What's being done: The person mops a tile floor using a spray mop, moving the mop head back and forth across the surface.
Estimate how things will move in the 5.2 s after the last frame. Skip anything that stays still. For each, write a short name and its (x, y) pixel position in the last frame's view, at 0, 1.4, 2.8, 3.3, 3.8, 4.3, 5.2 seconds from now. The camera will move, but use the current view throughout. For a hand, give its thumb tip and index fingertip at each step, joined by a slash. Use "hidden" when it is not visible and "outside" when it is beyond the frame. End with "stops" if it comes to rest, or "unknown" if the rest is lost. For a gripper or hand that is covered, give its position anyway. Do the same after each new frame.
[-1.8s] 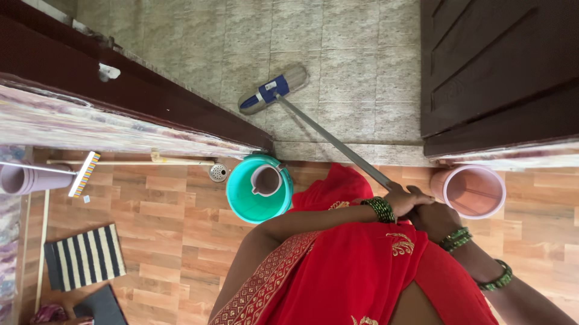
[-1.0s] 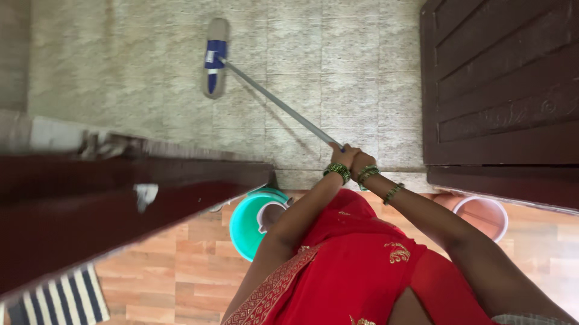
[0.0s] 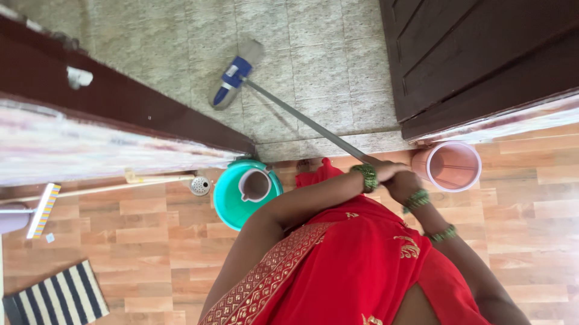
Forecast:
flat mop with blue head and grey handle: (299, 115) (282, 66) (357, 152) (357, 148) (331, 83) (302, 22) (368, 138)
left hand: (411, 163)/(413, 169) (372, 117)/(339, 110) (486, 279)/(486, 281) (480, 261)/(484, 263) (409, 152)/(390, 143) (357, 57)/(346, 57) (428, 181)/(421, 189)
right hand: (382, 181)/(389, 181) (357, 131)/(358, 110) (450, 250)/(451, 250) (447, 265)/(457, 267) (388, 164)/(389, 149) (346, 85)/(352, 82) (444, 230)/(451, 214)

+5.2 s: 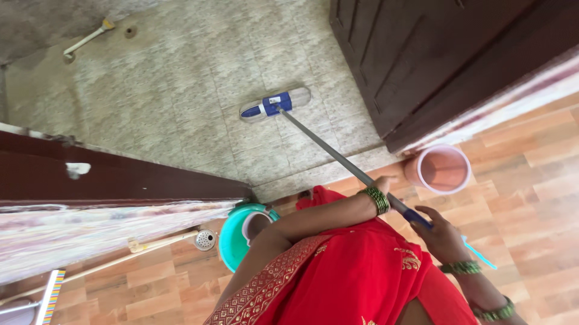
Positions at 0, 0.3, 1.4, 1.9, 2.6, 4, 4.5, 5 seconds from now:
flat mop with blue head and grey handle: (331, 152) (348, 164) (292, 39) (295, 58) (335, 130) (293, 21) (304, 68) (327, 119)
left hand: (397, 181)/(394, 190) (429, 229)/(428, 231) (342, 76)/(331, 82) (353, 120)/(329, 114) (420, 205)/(399, 202) (340, 59)/(332, 62) (352, 134)/(326, 124) (405, 203)/(366, 190)
right hand: (413, 224)/(418, 207) (437, 262)/(446, 240) (330, 88)/(337, 82) (339, 128)/(343, 126) (397, 215)/(392, 212) (327, 74)/(334, 75) (338, 149)/(334, 146) (393, 216)/(388, 209)

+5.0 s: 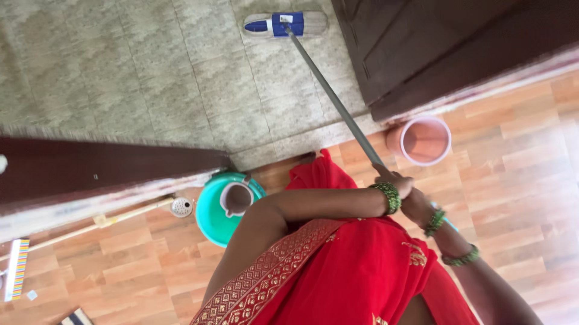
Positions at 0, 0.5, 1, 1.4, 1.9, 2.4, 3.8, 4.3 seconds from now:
flat mop with blue head and grey handle: (329, 91) (365, 150) (353, 135) (341, 85) (313, 59) (334, 101) (334, 90) (292, 67)
left hand: (409, 181)/(369, 166) (505, 255)/(483, 257) (447, 219)/(442, 226) (407, 145)/(406, 150) (340, 123)/(329, 113) (371, 173)/(378, 152) (389, 140)/(400, 137) (313, 126)/(318, 124)
right hand: (396, 194)/(391, 186) (479, 263)/(480, 259) (434, 252)/(446, 231) (400, 181)/(411, 157) (343, 152)/(343, 128) (396, 213)/(392, 180) (415, 193)/(420, 164) (323, 172)/(321, 146)

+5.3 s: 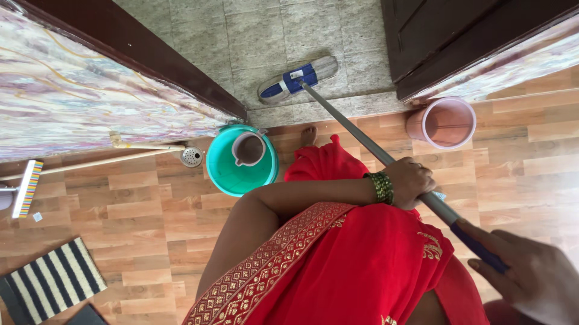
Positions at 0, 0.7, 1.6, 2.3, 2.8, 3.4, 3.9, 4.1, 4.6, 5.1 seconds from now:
flat mop with blue head and grey handle: (356, 132) (320, 58) (277, 20) (339, 122) (333, 103) outside (309, 30) (332, 72) (391, 143) (382, 107)
left hand: (425, 198)/(423, 191) (377, 117)/(379, 109) (328, 103)/(331, 96) (413, 199)/(435, 182) (397, 177)/(413, 164) (331, 41)/(321, 24) (378, 90)/(368, 85) (382, 107)/(380, 117) (463, 209)/(463, 211) (431, 169)/(432, 172)
right hand: (470, 262)/(466, 219) (398, 154)/(396, 127) (335, 119)/(332, 96) (427, 221)/(428, 191) (413, 192)/(412, 161) (336, 53)/(340, 36) (372, 111)/(378, 95) (408, 160)/(412, 141) (514, 274)/(528, 247) (464, 215)/(475, 197)

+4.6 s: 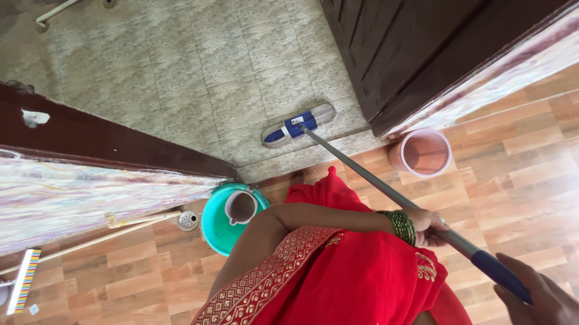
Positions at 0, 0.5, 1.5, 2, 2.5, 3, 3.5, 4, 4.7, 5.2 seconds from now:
flat mop with blue head and grey handle: (364, 173) (348, 142) (290, 37) (341, 118) (363, 144) (324, 85) outside (317, 67) (363, 165) (356, 138)
left hand: (447, 226)/(448, 228) (409, 191)/(411, 194) (363, 87)/(350, 85) (428, 192)/(424, 195) (442, 220)/(426, 230) (392, 151)/(372, 148) (346, 32)/(338, 31) (378, 142)/(363, 136) (430, 236)/(447, 228) (411, 192)/(422, 190)
right hand: (498, 287)/(504, 257) (437, 233)/(442, 215) (339, 115)/(345, 110) (409, 201)/(413, 187) (435, 227)/(437, 207) (371, 167)/(374, 165) (341, 54)/(345, 51) (362, 157)/(363, 158) (476, 291)/(472, 250) (443, 237)/(445, 211)

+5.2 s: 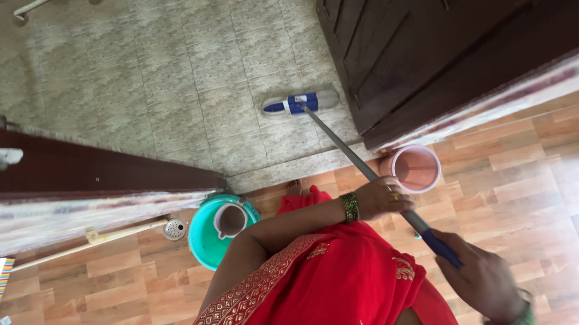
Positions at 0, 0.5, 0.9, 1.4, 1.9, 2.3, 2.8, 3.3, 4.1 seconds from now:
flat mop with blue head and grey handle: (349, 153) (299, 53) (291, 46) (307, 119) (337, 194) (324, 180) (257, 74) (231, 68) (297, 179)
left hand: (402, 209)/(413, 207) (327, 109)/(333, 101) (318, 100)/(319, 90) (365, 196)/(362, 178) (424, 254)/(414, 238) (409, 246)/(413, 232) (314, 123)/(313, 123) (277, 126)/(274, 119) (388, 215)/(368, 212)
right hand: (434, 257)/(436, 231) (334, 130)/(336, 113) (320, 122)/(320, 103) (380, 216)/(374, 189) (467, 298)/(439, 248) (441, 282)/(427, 245) (322, 137)/(319, 117) (280, 144)/(272, 119) (405, 260)/(372, 223)

